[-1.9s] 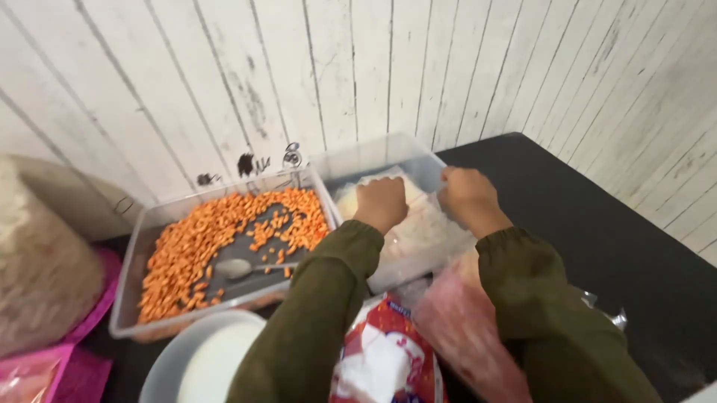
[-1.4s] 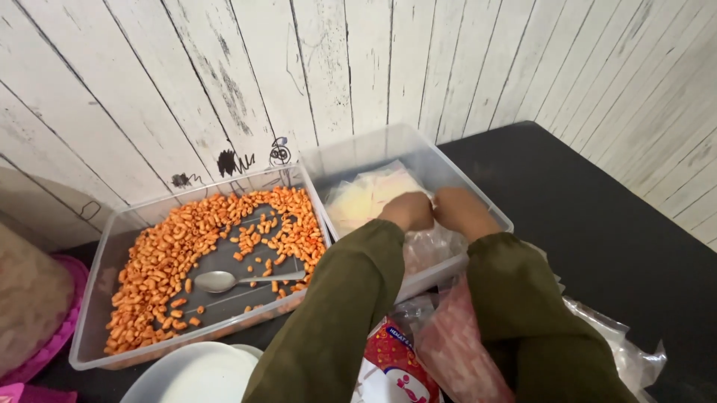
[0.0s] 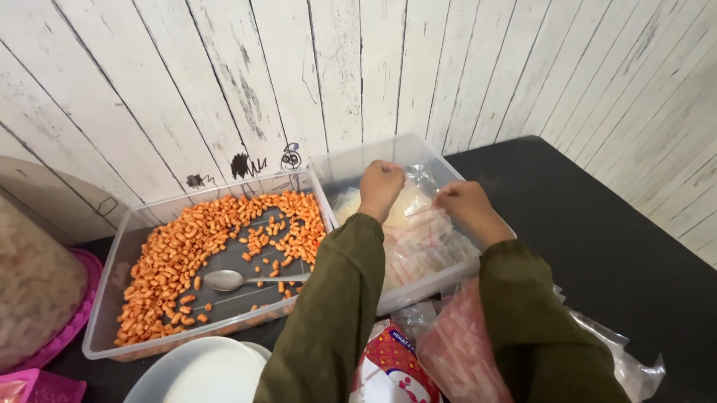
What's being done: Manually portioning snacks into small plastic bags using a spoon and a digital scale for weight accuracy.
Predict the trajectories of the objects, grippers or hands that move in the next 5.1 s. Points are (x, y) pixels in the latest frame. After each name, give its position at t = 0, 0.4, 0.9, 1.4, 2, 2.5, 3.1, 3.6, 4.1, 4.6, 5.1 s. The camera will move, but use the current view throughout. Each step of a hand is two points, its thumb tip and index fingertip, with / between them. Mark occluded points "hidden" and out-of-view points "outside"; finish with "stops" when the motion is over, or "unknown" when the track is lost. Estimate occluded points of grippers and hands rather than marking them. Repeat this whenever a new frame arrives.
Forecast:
small clear zip bag: (417, 196) (387, 166) (252, 212) (170, 270) (166, 260) (182, 259) (190, 262) (177, 262) (180, 257) (130, 248) (144, 247)
metal spoon: (241, 280) (241, 280) (241, 280) (241, 280) (241, 280) (241, 280) (241, 280) (241, 280) (241, 280) (241, 277) (268, 212)
left hand: (400, 174)/(399, 173) (365, 154)/(360, 150) (216, 204)/(180, 185) (175, 304)/(132, 247) (184, 290)/(135, 239) (193, 279)/(154, 232) (191, 268)/(172, 240) (196, 276)/(176, 246) (194, 272)/(181, 247) (146, 253)/(122, 241) (158, 256)/(130, 237)
right hand: (435, 202)/(435, 203) (412, 177)/(414, 169) (279, 217)/(281, 217) (186, 256)/(187, 248) (180, 255)/(179, 251) (185, 249)/(187, 245) (202, 257)/(200, 253) (177, 264)/(172, 262) (178, 262)/(179, 261) (264, 285)/(274, 276) (289, 215)/(297, 223)

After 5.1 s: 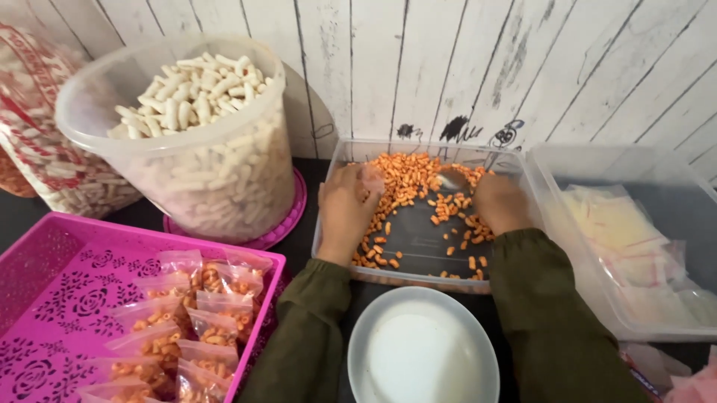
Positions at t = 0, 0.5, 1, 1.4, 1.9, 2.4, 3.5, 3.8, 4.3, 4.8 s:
small clear zip bag: (371, 180) (374, 183) (401, 200) (388, 197) (370, 178) (375, 176) (395, 198) (383, 191) stops
metal spoon: (460, 184) (421, 207) (431, 194) (421, 179) (438, 179) (415, 228) (419, 192) (412, 178) (450, 232) (440, 230)
left hand: (378, 193)/(363, 168) (383, 197)/(365, 169) (404, 219)/(393, 189) (397, 205)/(381, 180) (391, 179)/(362, 160) (396, 189)/(368, 165) (410, 218)/(400, 179) (397, 201)/(384, 168) (405, 200)/(379, 165) (407, 203)/(383, 166)
right hand: (486, 194)/(488, 204) (445, 206)/(442, 209) (446, 194)/(443, 197) (457, 181)/(460, 193) (470, 181)/(470, 183) (439, 220)/(433, 227) (434, 191)/(450, 205) (446, 180)/(448, 188) (479, 230)/(472, 226) (477, 230)/(466, 228)

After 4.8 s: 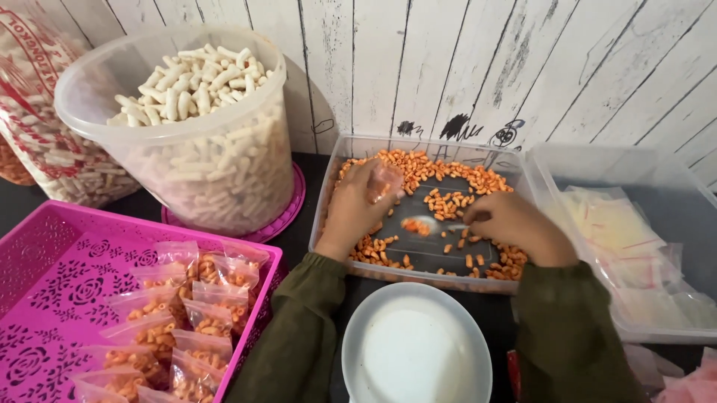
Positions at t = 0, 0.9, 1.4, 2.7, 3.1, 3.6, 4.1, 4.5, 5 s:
small clear zip bag: (384, 182) (391, 186) (386, 175) (394, 188) (393, 186) (376, 168) (370, 171) (378, 176) (379, 180)
metal spoon: (437, 226) (440, 167) (407, 248) (439, 176) (421, 170) (431, 197) (400, 242) (441, 177) (418, 155)
left hand: (405, 198)/(382, 161) (407, 202)/(391, 170) (403, 187)/(379, 155) (405, 207)/(393, 170) (403, 202)/(389, 167) (393, 175)/(367, 149) (387, 173)/(363, 150) (391, 182)/(371, 155) (393, 191)/(374, 158)
right hand: (473, 227)/(463, 225) (474, 194)/(472, 185) (431, 245)/(427, 251) (463, 179)/(463, 178) (440, 187)/(442, 193) (451, 208)/(459, 207) (432, 236)/(425, 236) (473, 185)/(469, 182) (452, 163)/(450, 159)

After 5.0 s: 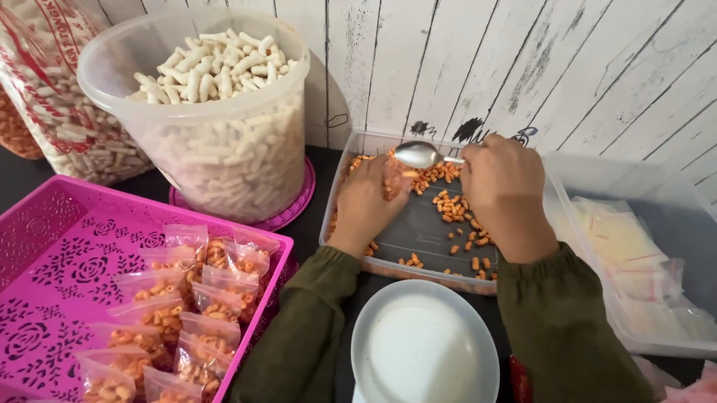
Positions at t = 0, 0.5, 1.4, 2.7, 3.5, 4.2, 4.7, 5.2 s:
small clear zip bag: (394, 179) (392, 181) (466, 267) (435, 400) outside (429, 370) (429, 382) (478, 375)
metal spoon: (435, 157) (431, 223) hidden (431, 236) stops
left hand: (406, 191)/(389, 158) (405, 190)/(386, 159) (461, 261)/(453, 225) (416, 349)/(420, 338) (404, 324)/(358, 285) (410, 312)/(412, 299) (421, 333)/(424, 313) (447, 330)/(471, 321)
right hand: (469, 167)/(466, 163) (457, 231)/(455, 232) (482, 237)/(474, 216) (452, 346)/(446, 336) (521, 364)/(594, 341) (443, 323)/(441, 305) (457, 348)/(442, 317) (499, 334)/(489, 327)

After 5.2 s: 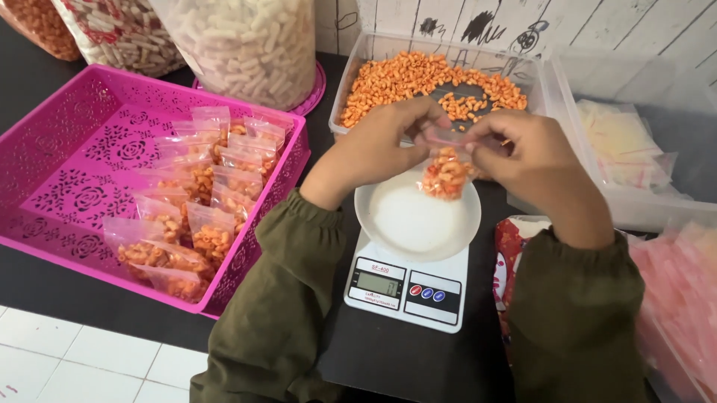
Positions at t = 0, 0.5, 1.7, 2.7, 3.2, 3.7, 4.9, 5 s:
small clear zip bag: (447, 168) (438, 168) (415, 169) (193, 185) (101, 166) (160, 111) (207, 116) hidden
left hand: (427, 148)/(447, 134) (438, 147)/(441, 138) (415, 143)/(417, 132) (158, 169)/(156, 155) (52, 145)/(44, 131) (128, 76)/(134, 75) (169, 68)/(175, 48) (195, 71)/(201, 47)
right hand: (471, 149)/(464, 149) (459, 158)/(455, 145) (424, 148)/(423, 143) (205, 166)/(211, 161) (110, 144)/(100, 139) (165, 86)/(164, 82) (243, 72)/(246, 73) (281, 89)/(285, 83)

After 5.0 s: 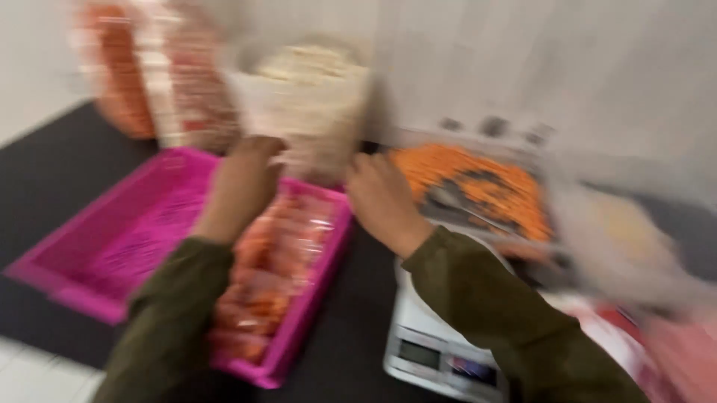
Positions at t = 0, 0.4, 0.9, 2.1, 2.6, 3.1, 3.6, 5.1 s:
small clear zip bag: hidden hidden hidden (707, 212) (625, 196) (530, 202) (505, 204) (464, 195)
left hand: (277, 166)/(284, 149) (492, 226)/(507, 212) (669, 249)/(662, 247) (685, 205)/(682, 212) (608, 191)/(608, 183) (519, 213)/(520, 206) (509, 232)/(507, 187) (452, 199)/(469, 185)
right hand: (347, 184)/(351, 179) (541, 239)/(552, 227) (699, 254)/(704, 255) (709, 221)/(709, 214) (644, 194)/(630, 191) (531, 215)/(532, 209) (522, 201)/(519, 192) (467, 197)/(471, 184)

